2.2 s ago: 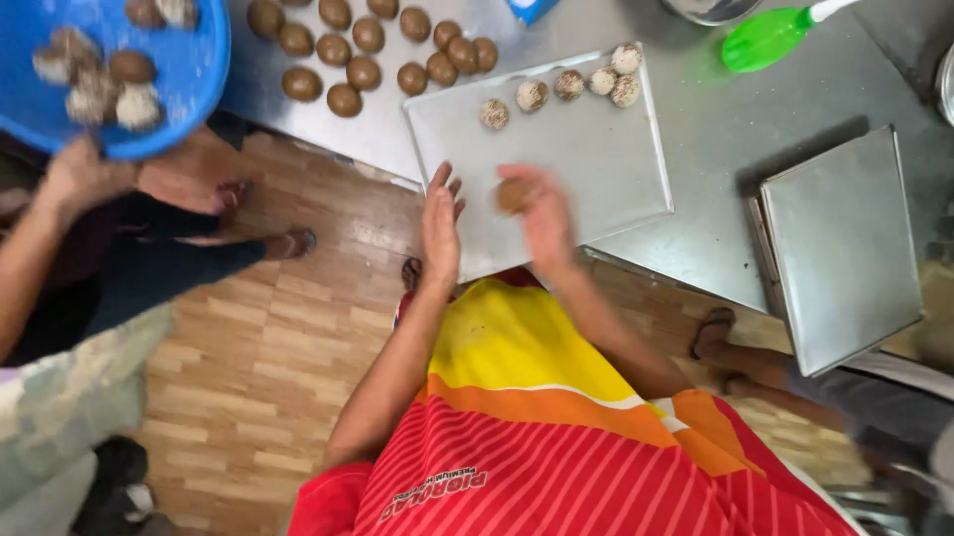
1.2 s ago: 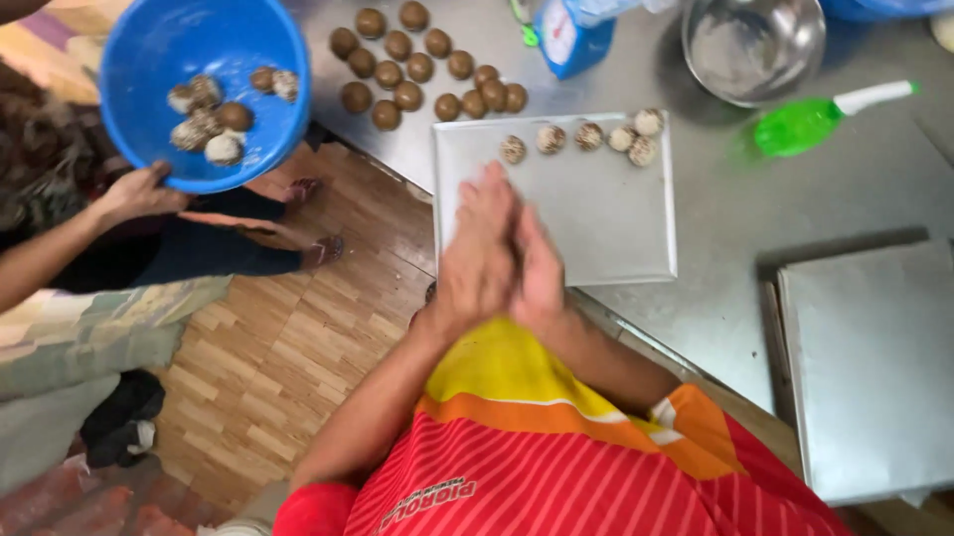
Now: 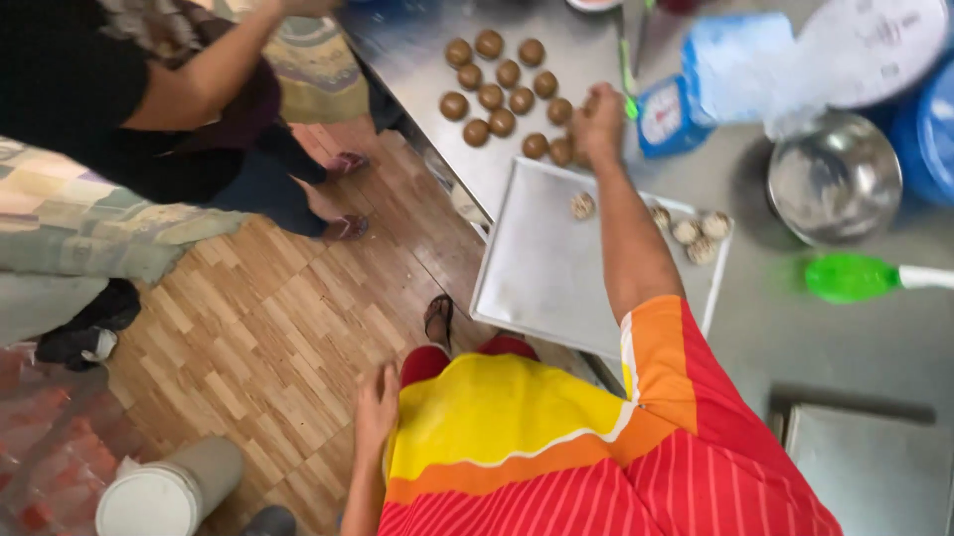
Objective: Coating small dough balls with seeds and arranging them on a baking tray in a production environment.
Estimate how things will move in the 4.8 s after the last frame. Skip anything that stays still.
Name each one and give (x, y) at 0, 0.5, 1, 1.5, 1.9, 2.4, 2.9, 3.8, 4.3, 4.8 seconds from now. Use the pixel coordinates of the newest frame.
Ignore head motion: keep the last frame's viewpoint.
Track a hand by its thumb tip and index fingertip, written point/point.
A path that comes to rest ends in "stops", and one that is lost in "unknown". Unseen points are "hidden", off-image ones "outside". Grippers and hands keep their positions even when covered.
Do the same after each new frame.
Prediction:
seed-coated dough ball: (715, 225) (715, 225) (715, 225) (715, 225) (725, 226) (738, 227) (727, 229) stops
seed-coated dough ball: (701, 250) (701, 250) (701, 250) (701, 250) (701, 250) (701, 250) (709, 253) (728, 258) stops
left hand: (392, 365)/(400, 362) (375, 308)/(380, 302) (437, 282)/(448, 275) (499, 305)/(487, 276) (517, 308)/(495, 285) (515, 304)/(495, 282) (515, 300)/(492, 277) (563, 278)/(563, 256) (714, 287)/(728, 241) (712, 299)/(725, 256)
right hand: (582, 107)/(589, 93) (581, 240)/(582, 236) (574, 283)/(585, 265) (616, 226)/(623, 196) (704, 220)/(714, 198) (733, 221)/(739, 215) (708, 258)/(728, 239) (758, 257)/(743, 236) (721, 254)/(693, 219) (652, 266)/(637, 255)

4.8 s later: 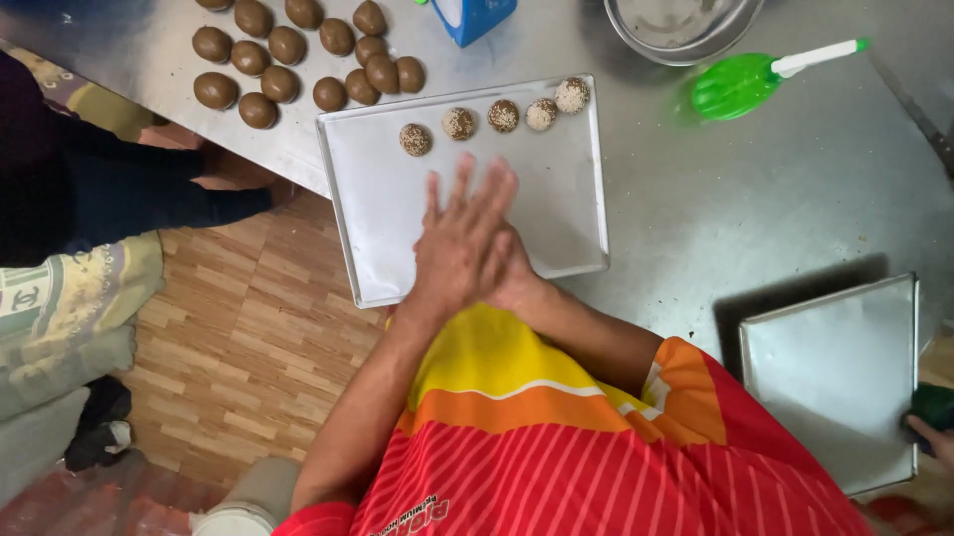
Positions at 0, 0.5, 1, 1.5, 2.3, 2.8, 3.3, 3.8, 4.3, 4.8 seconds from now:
seed-coated dough ball: (416, 140) (416, 140) (416, 140) (416, 140) (416, 140) (416, 140) (416, 140) (425, 147) (581, 188) (578, 188)
seed-coated dough ball: (541, 113) (541, 113) (541, 113) (536, 114) (588, 146) (577, 157) stops
left hand: (503, 236)/(502, 175) (382, 249)/(386, 230) (368, 278)/(371, 262) (372, 281)/(375, 265) (372, 282)/(376, 268) (371, 286)/(375, 271) (365, 287)/(366, 271) (375, 280)/(379, 263) (396, 270)/(401, 254) (408, 292)/(412, 276)
right hand: (474, 196)/(457, 187) (562, 146)/(581, 116) (530, 140)/(548, 95) (533, 122)/(536, 109) (570, 159)/(588, 132) (562, 171)/(587, 145) (434, 141)/(437, 97) (417, 159)/(414, 133) (562, 194)/(594, 177) (569, 208)/(596, 174)

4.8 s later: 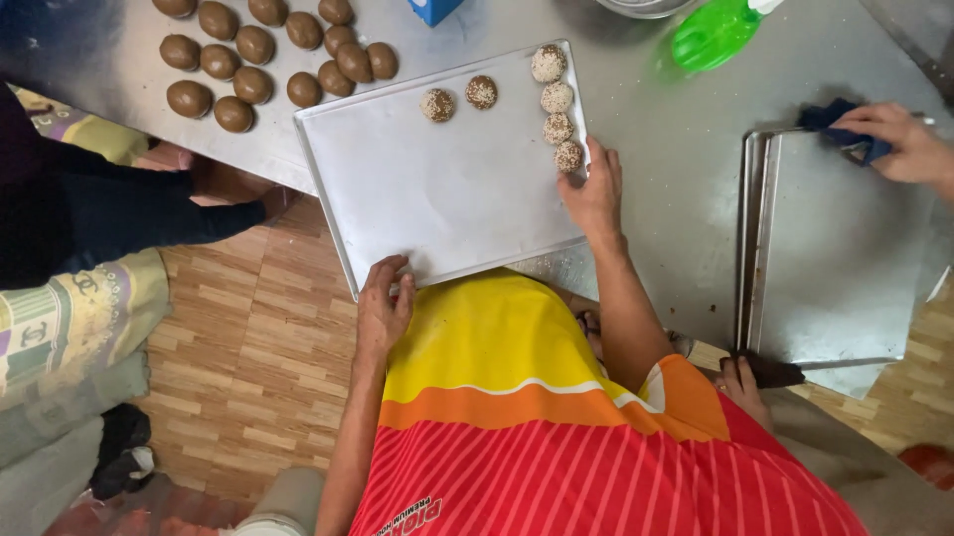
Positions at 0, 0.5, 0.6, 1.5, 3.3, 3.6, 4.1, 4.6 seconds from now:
seed-coated dough ball: (437, 104) (431, 109) (431, 118) (427, 242) (424, 280) (495, 264) (571, 204) (583, 199)
left hand: (406, 277)/(409, 261) (405, 278)/(404, 261) (402, 284)/(401, 266) (419, 269)/(438, 210) (412, 271)/(450, 220) (299, 229)/(372, 216) (327, 258)/(373, 254) (365, 268)/(403, 259)
right hand: (561, 177)/(584, 139) (421, 131)/(432, 80) (418, 122)/(426, 80) (442, 207)/(421, 176) (462, 264)/(432, 246) (497, 263)/(499, 236) (565, 221)/(582, 195) (568, 205)/(592, 187)

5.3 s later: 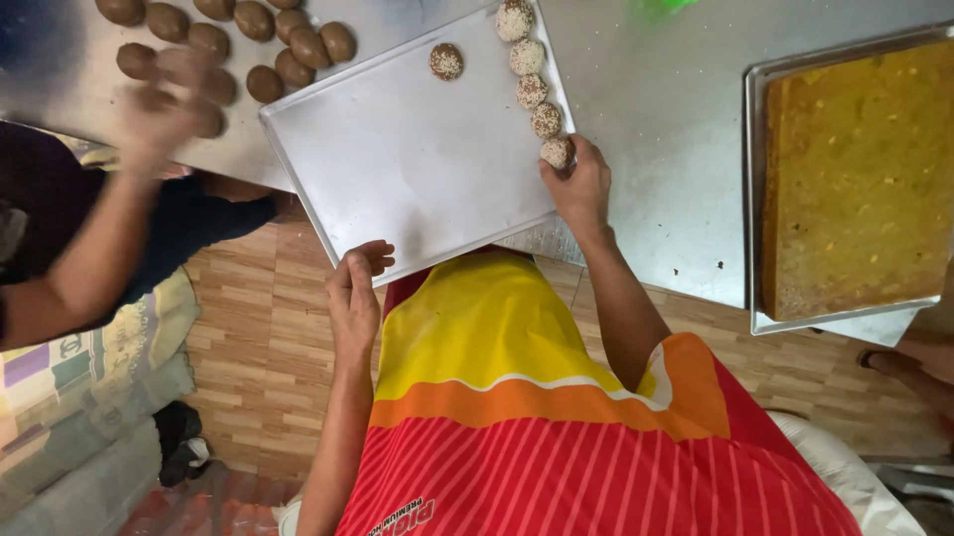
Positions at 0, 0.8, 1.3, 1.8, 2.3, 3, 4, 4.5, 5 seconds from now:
seed-coated dough ball: (446, 61) (446, 61) (446, 61) (446, 61) (446, 61) (435, 60) hidden hidden (360, 238)
seed-coated dough ball: hidden (449, 96) (491, 129) (566, 188) stops
left hand: (350, 254)/(385, 241) (295, 260)/(312, 247) (268, 265)/(282, 252) (296, 250)/(307, 235) (308, 262)/(320, 247) (324, 272)/(331, 255) (305, 227)/(307, 154) (300, 253)/(282, 189) (310, 236)/(316, 193)
right hand: (542, 163)/(571, 137) (458, 149)/(482, 113) (468, 131)/(496, 116) (546, 197)/(584, 179) (431, 105)/(452, 54) (427, 87)/(425, 46) (352, 180)/(316, 149) (309, 182)/(274, 160) (345, 230)/(357, 210)

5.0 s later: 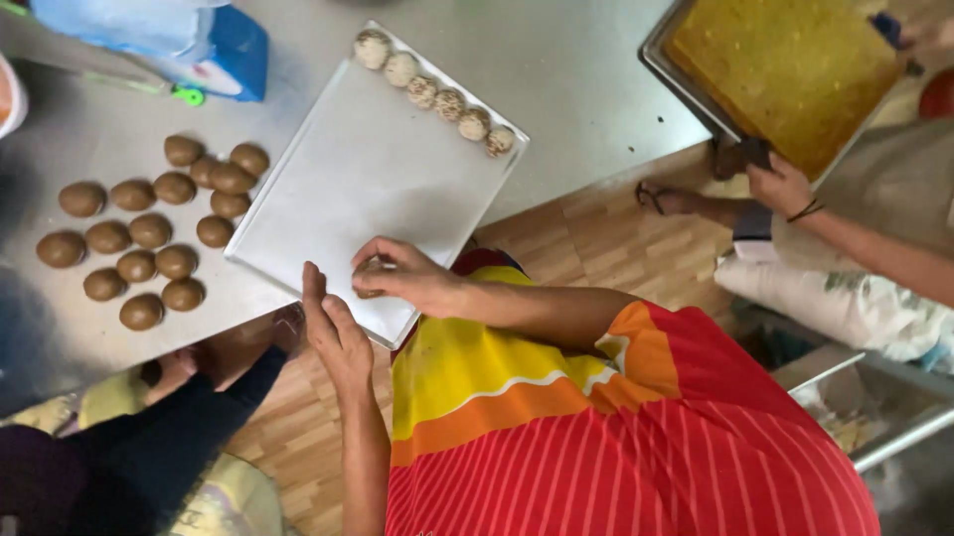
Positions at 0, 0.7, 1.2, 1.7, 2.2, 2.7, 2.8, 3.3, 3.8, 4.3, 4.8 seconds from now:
seed-coated dough ball: (368, 278) (430, 259) (532, 183) (526, 196) (499, 205) (523, 180) (521, 187) (534, 181) (498, 212) (410, 256) (412, 243)
left hand: (328, 298)/(310, 264) (389, 257)/(364, 196) (304, 307)/(311, 276) (313, 312)/(329, 289) (318, 310)/(335, 289) (320, 311)/(341, 289) (321, 308)/(342, 288) (325, 306)/(345, 289) (332, 304)/(349, 289) (406, 258)/(392, 205) (439, 254)/(424, 195)
right hand: (353, 277)/(351, 259) (424, 223)/(410, 236) (525, 207)/(536, 161) (511, 207)/(529, 180) (495, 215)/(494, 192) (540, 171)/(543, 164) (526, 180)/(534, 159) (525, 191)/(535, 173) (494, 222)/(496, 204) (404, 223)/(370, 214) (409, 196)/(371, 192)

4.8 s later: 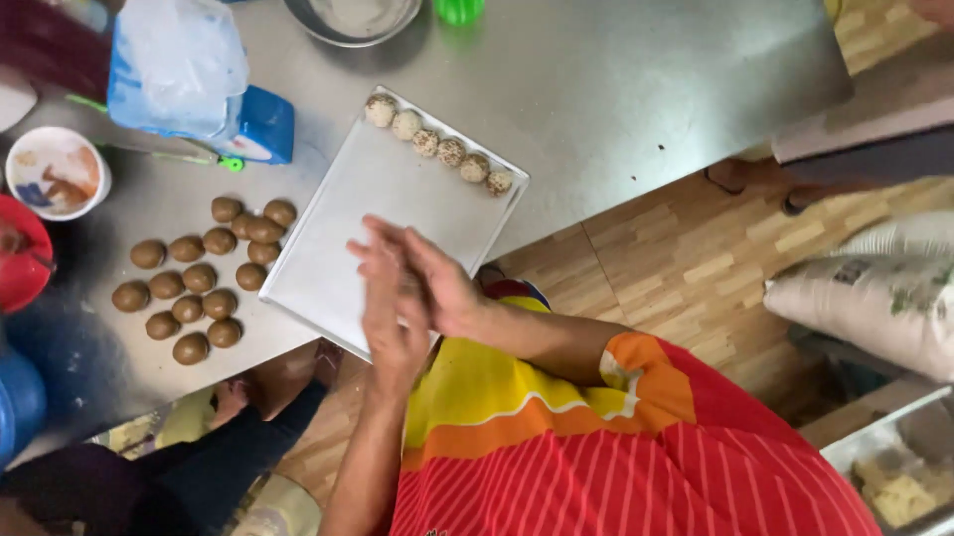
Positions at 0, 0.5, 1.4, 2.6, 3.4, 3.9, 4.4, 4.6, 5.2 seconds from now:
seed-coated dough ball: (395, 284) (397, 272) hidden (321, 161) (221, 427) outside outside hidden hidden
left hand: (403, 296)/(392, 243) (398, 273)/(371, 228) (405, 402)/(412, 381) (389, 390)/(394, 373) outside outside outside outside outside
right hand: (389, 243)/(358, 240) (395, 243)/(360, 245) (364, 160)/(346, 140) (323, 133)/(291, 143) (194, 419)/(195, 426) outside outside outside outside

